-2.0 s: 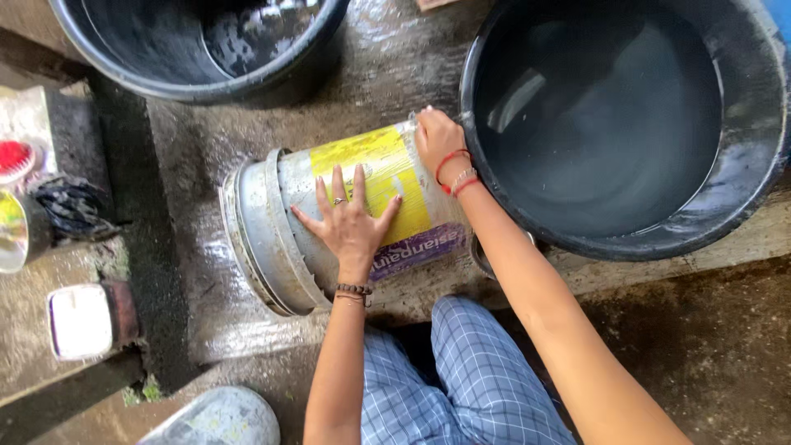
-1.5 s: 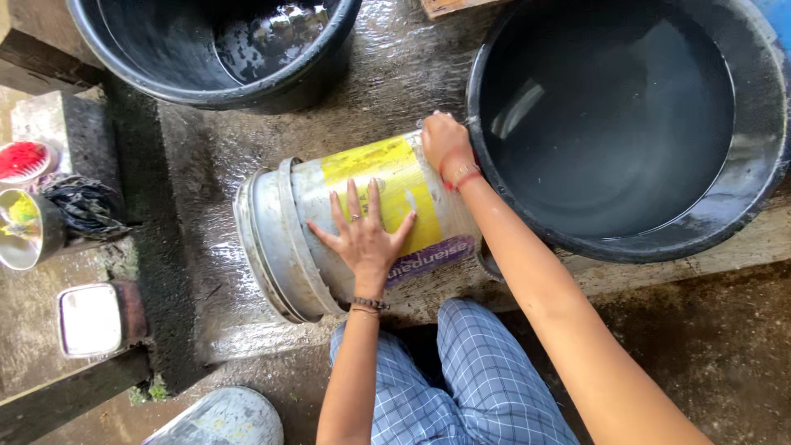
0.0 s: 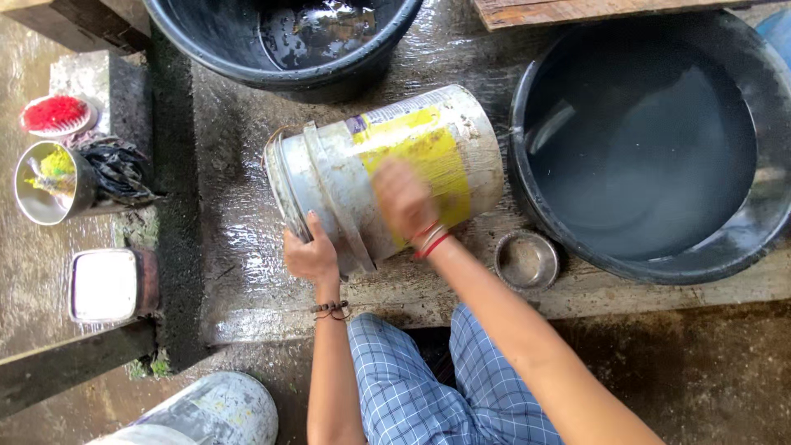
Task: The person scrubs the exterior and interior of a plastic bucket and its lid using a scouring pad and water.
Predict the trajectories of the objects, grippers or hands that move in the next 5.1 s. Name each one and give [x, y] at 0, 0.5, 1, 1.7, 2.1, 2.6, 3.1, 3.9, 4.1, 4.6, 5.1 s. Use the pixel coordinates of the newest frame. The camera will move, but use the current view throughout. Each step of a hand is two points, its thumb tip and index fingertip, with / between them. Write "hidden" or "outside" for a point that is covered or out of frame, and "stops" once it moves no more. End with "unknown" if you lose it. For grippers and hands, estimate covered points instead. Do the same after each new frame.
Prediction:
white plastic paint bucket with yellow label: [386, 177] [378, 171] [375, 166] [371, 167] [379, 173] [386, 180] [381, 180] [379, 187] [380, 189] [384, 185] [384, 181]
left hand: [313, 209]/[297, 224] [351, 172]/[316, 146] [332, 168]/[309, 139] [329, 171]/[307, 145] [349, 182]/[316, 157] [353, 198]/[326, 171] [364, 220]/[331, 192] [362, 211]/[330, 198] [352, 200]/[324, 181] [333, 206]/[330, 175] [332, 212]/[328, 176]
right hand: [383, 181]/[385, 178] [452, 152]/[441, 142] [424, 180]/[423, 163] [452, 167]/[450, 145] [377, 193]/[368, 181] [376, 200]/[364, 196] [376, 187]/[368, 176] [450, 179]/[446, 164] [456, 152]/[455, 142] [475, 152]/[471, 143] [443, 165]/[440, 142]

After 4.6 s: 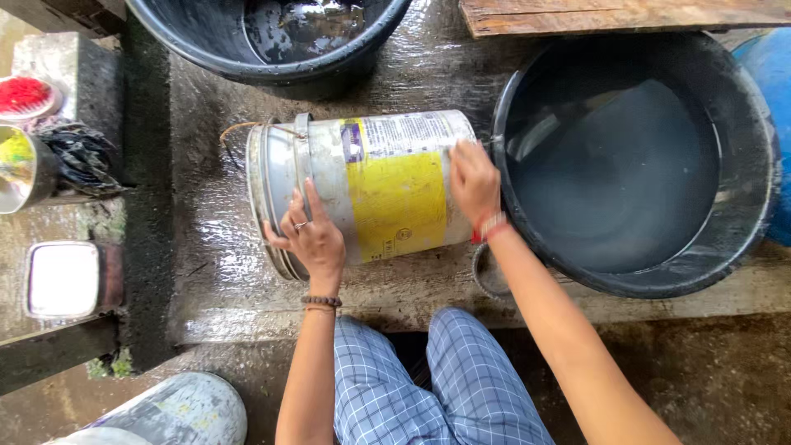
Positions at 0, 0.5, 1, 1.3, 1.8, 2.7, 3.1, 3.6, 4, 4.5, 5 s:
white plastic paint bucket with yellow label: [363, 193] [364, 189] [365, 189] [363, 189] [370, 181] [373, 184] stops
small gray scouring pad: hidden hidden hidden [464, 156] hidden hidden [338, 194] [354, 167] [366, 146] [351, 170] [335, 193]
left hand: [310, 212]/[307, 181] [308, 218]/[305, 182] [313, 212]/[308, 177] [312, 212]/[308, 178] [342, 219]/[309, 184] [314, 180]/[309, 162] [315, 179]/[309, 162] [316, 180]/[310, 163] [317, 178]/[310, 161] [318, 174]/[313, 157] [314, 171]/[309, 155]
right hand: [456, 164]/[453, 155] [424, 177]/[422, 152] [455, 158]/[454, 140] [472, 153]/[467, 142] [358, 152]/[358, 145] [344, 213]/[333, 197] [338, 201]/[333, 194] [382, 167]/[383, 166] [369, 161]/[367, 151] [354, 222]/[339, 210] [339, 201]/[329, 184]

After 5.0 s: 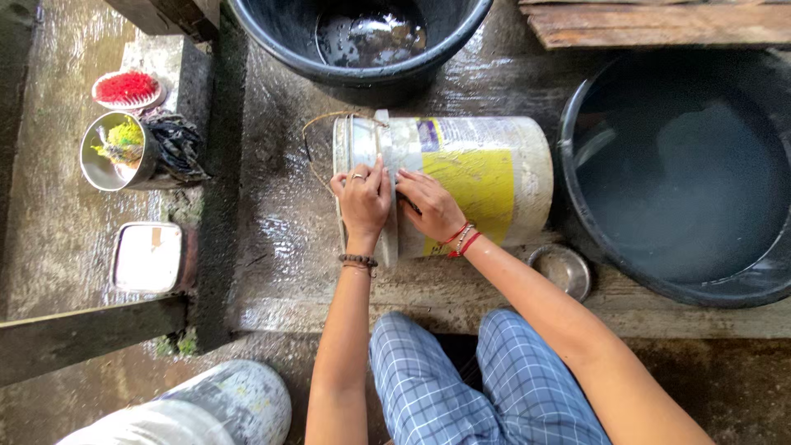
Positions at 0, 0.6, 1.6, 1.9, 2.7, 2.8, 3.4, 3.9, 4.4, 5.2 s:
white plastic paint bucket with yellow label: [441, 188] [439, 188] [442, 180] [447, 187] [444, 191] [446, 192] [446, 194] [446, 194] [444, 207] [447, 225]
small gray scouring pad: [402, 194] [417, 166] [545, 272] [549, 272] [405, 173] [404, 189] [409, 193] [526, 147] hidden hidden
left hand: [385, 171]/[382, 157] [384, 175]/[380, 159] [392, 184]/[378, 149] [394, 192]/[382, 155] [384, 182]/[378, 159] [386, 182]/[378, 159] [384, 183]/[377, 159] [385, 189]/[377, 163] [394, 232]/[380, 205] [395, 169]/[383, 165]
right hand: [404, 201]/[398, 184] [422, 169]/[425, 160] [535, 278]/[532, 274] [542, 269]/[540, 263] [415, 193]/[407, 178] [418, 192]/[405, 180] [424, 194]/[412, 180] [527, 143]/[519, 142] [530, 163]/[533, 165] [439, 183]/[445, 177]

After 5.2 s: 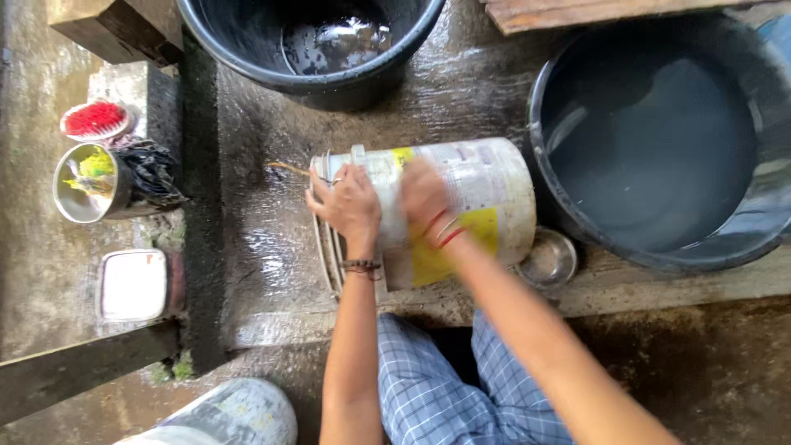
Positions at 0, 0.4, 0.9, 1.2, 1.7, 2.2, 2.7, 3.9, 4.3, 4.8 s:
left hand: [362, 167]/[352, 165] [352, 164]/[349, 165] [350, 166]/[348, 171] [350, 172]/[351, 175] [355, 177]/[355, 176] [362, 176]/[344, 171] [324, 196]/[316, 218] [322, 187]/[315, 211] [325, 190]/[308, 210] [326, 199]/[320, 225]
right hand: [411, 176]/[417, 169] [459, 169]/[467, 157] [443, 172]/[444, 169] [456, 154]/[456, 156] [447, 145]/[448, 151] [429, 170]/[432, 165] [453, 172]/[461, 158] [387, 246]/[379, 233] [415, 191]/[408, 182] [458, 197]/[461, 179]

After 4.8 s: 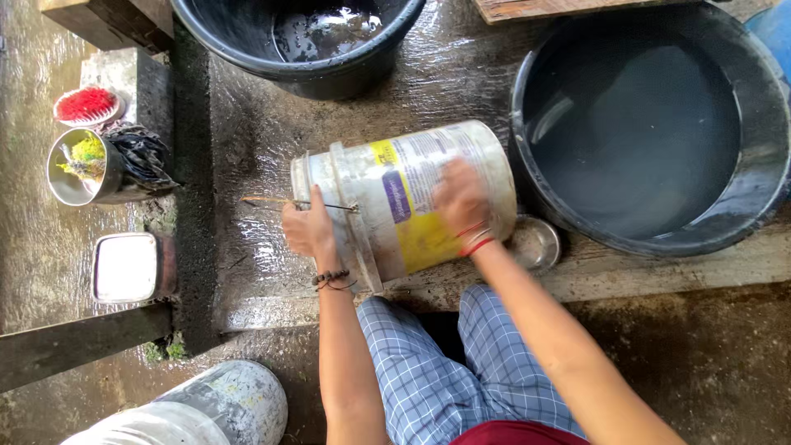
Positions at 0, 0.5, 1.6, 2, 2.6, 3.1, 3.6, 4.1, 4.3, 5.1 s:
white plastic paint bucket with yellow label: [404, 204] [392, 184] [376, 179] [379, 176] [381, 182] [381, 183] [378, 178] [381, 185] [381, 181] [334, 159]
small gray scouring pad: hidden hidden hidden [468, 108] hidden hidden hidden hidden hidden [429, 122]
left hand: [313, 186]/[307, 211] [309, 162]/[293, 186] [444, 176]/[401, 127] [448, 183]/[403, 125] [451, 191]/[406, 133] [452, 196]/[406, 137] [453, 197]/[410, 142] [456, 209]/[414, 152] [453, 209]/[413, 152] [409, 196]/[374, 157]
right hand: [442, 183]/[445, 165] [480, 154]/[484, 142] [475, 175]/[475, 157] [470, 114]/[472, 98] [465, 110]/[465, 99] [469, 123]/[469, 112] [477, 156]/[483, 139] [477, 175]/[475, 163] [472, 134]/[470, 122] [421, 119]/[432, 114]

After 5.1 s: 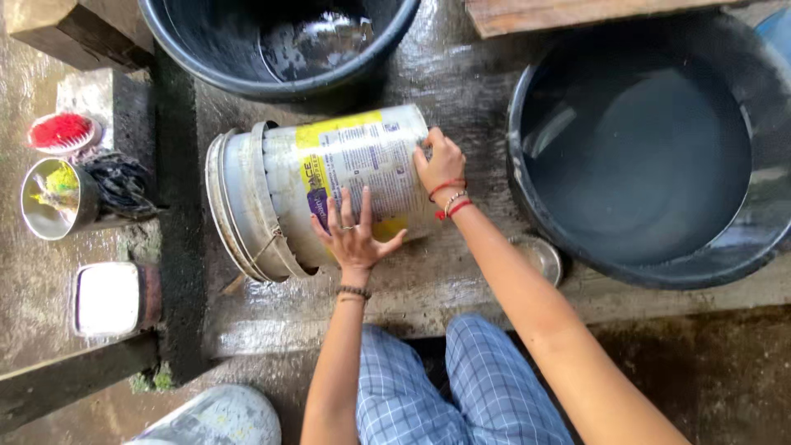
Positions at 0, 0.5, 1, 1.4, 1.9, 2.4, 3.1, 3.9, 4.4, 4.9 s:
white plastic paint bucket with yellow label: [324, 193] [328, 205] [378, 194] [380, 197] [382, 202] [380, 201] [383, 202] [386, 210] [386, 215] [391, 216]
small gray scouring pad: [425, 150] [437, 180] [411, 203] [390, 201] [363, 198] [335, 195] [341, 208] [340, 205] [346, 199] [351, 193]
left hand: [403, 229]/[365, 191] [281, 178]/[248, 172] [327, 182]/[303, 166] [328, 192]/[304, 179] [330, 204]/[307, 183] [330, 209]/[306, 184] [329, 203]/[309, 181] [336, 224]/[313, 201] [339, 223]/[315, 206] [346, 237]/[321, 220]
right hand: [416, 146]/[428, 141] [427, 177]/[439, 173] [410, 209]/[411, 202] [406, 154]/[404, 151] [376, 165]/[371, 159] [345, 209]/[338, 193] [359, 226]/[337, 202] [354, 210]/[334, 186] [378, 227]/[369, 213] [367, 199]/[363, 187]

